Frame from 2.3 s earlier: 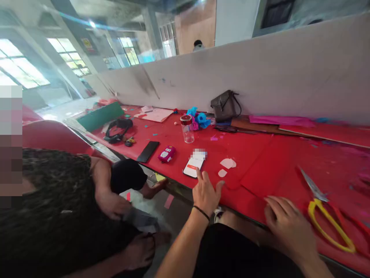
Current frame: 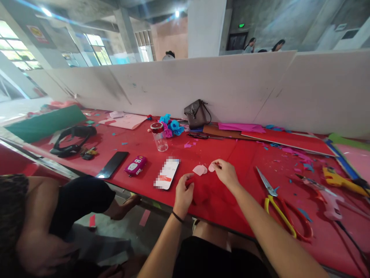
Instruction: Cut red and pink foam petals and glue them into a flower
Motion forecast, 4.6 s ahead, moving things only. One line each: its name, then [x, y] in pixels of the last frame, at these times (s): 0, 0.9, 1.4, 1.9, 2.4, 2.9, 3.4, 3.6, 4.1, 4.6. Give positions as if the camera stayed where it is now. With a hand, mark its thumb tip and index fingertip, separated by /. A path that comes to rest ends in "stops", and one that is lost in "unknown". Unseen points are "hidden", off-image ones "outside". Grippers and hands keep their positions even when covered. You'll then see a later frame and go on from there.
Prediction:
large pink petal: [199, 170] [200, 177] [200, 181] [203, 186] [208, 192] [213, 196] [214, 197] [216, 198] [207, 191] [200, 183]
small pink petal: [212, 167] [210, 158] stops
folded red petal piece: [189, 181] [192, 179] [195, 188] [202, 196] [218, 190] [225, 195] [225, 196] [228, 197] [214, 190] [210, 180]
left hand: [191, 185]/[193, 177] [195, 180]/[193, 180] [195, 180]/[197, 184] [204, 188]/[202, 184] [210, 196]/[208, 190] [218, 198]/[212, 195] [218, 197]/[213, 196] [221, 199]/[216, 196] [211, 191]/[207, 192] [202, 181]/[195, 184]
right hand: [214, 164]/[212, 165] [202, 180]/[203, 182] [199, 184]/[201, 189] [214, 184]/[222, 179] [215, 196]/[218, 190] [220, 199]/[221, 193] [221, 201]/[223, 193] [224, 202]/[226, 197] [276, 208]/[275, 196] [272, 216]/[272, 203]

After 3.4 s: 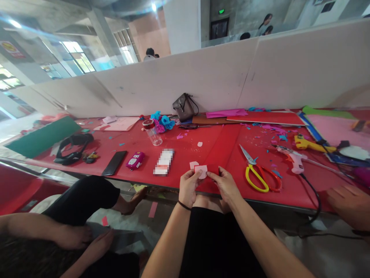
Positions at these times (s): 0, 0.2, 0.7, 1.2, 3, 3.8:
scissors with yellow and red handles: [256, 168] [256, 168] [256, 167] [254, 170] [223, 187] [212, 172]
large pink petal: [201, 171] [204, 172] [197, 169] [190, 163] [202, 159] [194, 154]
folded red petal piece: [210, 169] [213, 170] [203, 167] [198, 159] [208, 156] [200, 150]
left hand: [203, 170]/[201, 171] [207, 171]/[204, 171] [200, 168]/[197, 170] [191, 161]/[187, 165] [204, 158]/[200, 161] [195, 153]/[193, 154]
right hand: [207, 173]/[209, 168] [210, 174]/[212, 171] [257, 174]/[256, 165] [248, 177]/[249, 169] [217, 183]/[217, 187] [206, 169]/[209, 179]

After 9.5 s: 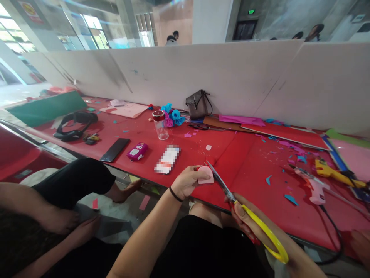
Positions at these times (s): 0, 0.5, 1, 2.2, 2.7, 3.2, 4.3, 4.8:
scissors with yellow and red handles: [240, 208] hidden hidden hidden [233, 210] [233, 210] [259, 182] [256, 185]
large pink petal: [205, 175] [204, 174] [201, 171] [204, 171] [206, 175] [205, 176] [199, 166] [200, 168]
folded red petal piece: [202, 168] [201, 167] [199, 165] [202, 179] [200, 169] [200, 168] [200, 169] [199, 175]
left hand: [212, 178]/[211, 173] [209, 179]/[209, 174] [206, 176]/[206, 173] [211, 172]/[208, 172] [215, 177]/[212, 175] [212, 179]/[211, 175] [207, 170]/[207, 168] [204, 169]/[204, 170]

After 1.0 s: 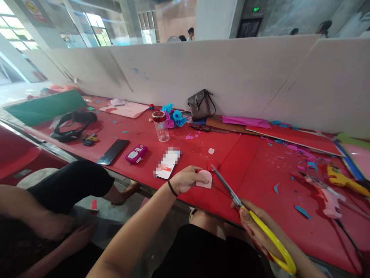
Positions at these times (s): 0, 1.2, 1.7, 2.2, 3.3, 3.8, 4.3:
scissors with yellow and red handles: hidden hidden [242, 229] [241, 227] [267, 192] [264, 194] [270, 199]
large pink petal: [204, 179] [208, 181] [211, 186] [209, 185] [203, 173] [203, 175] [211, 183]
folded red petal piece: [202, 171] [205, 189] [203, 178] [203, 176] [204, 176] [202, 182] [211, 189]
left hand: [210, 185]/[210, 180] [216, 182]/[212, 180] [220, 188]/[217, 185] [217, 190]/[215, 184] [210, 177]/[211, 175] [207, 176]/[207, 177] [211, 181]/[210, 172]

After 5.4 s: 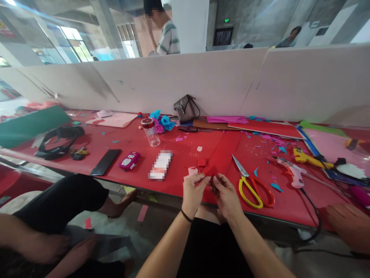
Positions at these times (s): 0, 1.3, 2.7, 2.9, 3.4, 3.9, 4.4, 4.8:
left hand: [210, 178]/[212, 177] [204, 170]/[204, 172] [209, 172]/[206, 175] [210, 174]/[209, 175] [208, 179]/[210, 175] [205, 178]/[209, 176] [205, 178]/[210, 177] [203, 176]/[206, 177]
right hand: [213, 177]/[215, 176] [219, 170]/[221, 173] [212, 179]/[211, 176] [214, 179]/[211, 177] [213, 181]/[209, 179] [211, 181]/[207, 179] stops

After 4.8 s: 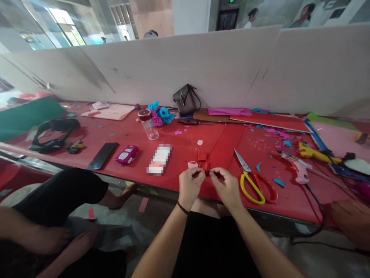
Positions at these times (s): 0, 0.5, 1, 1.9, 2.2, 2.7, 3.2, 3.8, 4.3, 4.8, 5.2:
scissors with yellow and red handles: [250, 176] [250, 176] [250, 176] [250, 176] [250, 176] [249, 175] [269, 188] [241, 224] [244, 226] [243, 217] [256, 218]
folded red petal piece: [207, 168] [208, 168] [211, 168] [212, 166] [214, 168] [206, 167] [210, 166] [208, 166] [211, 168] [216, 171] [211, 172]
left hand: [203, 171]/[206, 172] [206, 171]/[208, 172] [210, 170]/[210, 169] [212, 174]/[210, 168] [214, 173]/[209, 171] [204, 171]/[203, 171] [206, 169]/[206, 169] [205, 168]/[207, 169] [210, 171]/[208, 170] [217, 173]/[210, 174] [212, 174]/[208, 173]
right hand: [211, 174]/[209, 174] [213, 173]/[213, 174] [215, 172]/[214, 174] [218, 168]/[219, 169] [218, 171]/[219, 172] [254, 186]/[252, 178] [253, 199]/[254, 182] [249, 239]/[230, 218] [253, 238]/[233, 222] [262, 229]/[236, 219] [254, 229]/[240, 215]

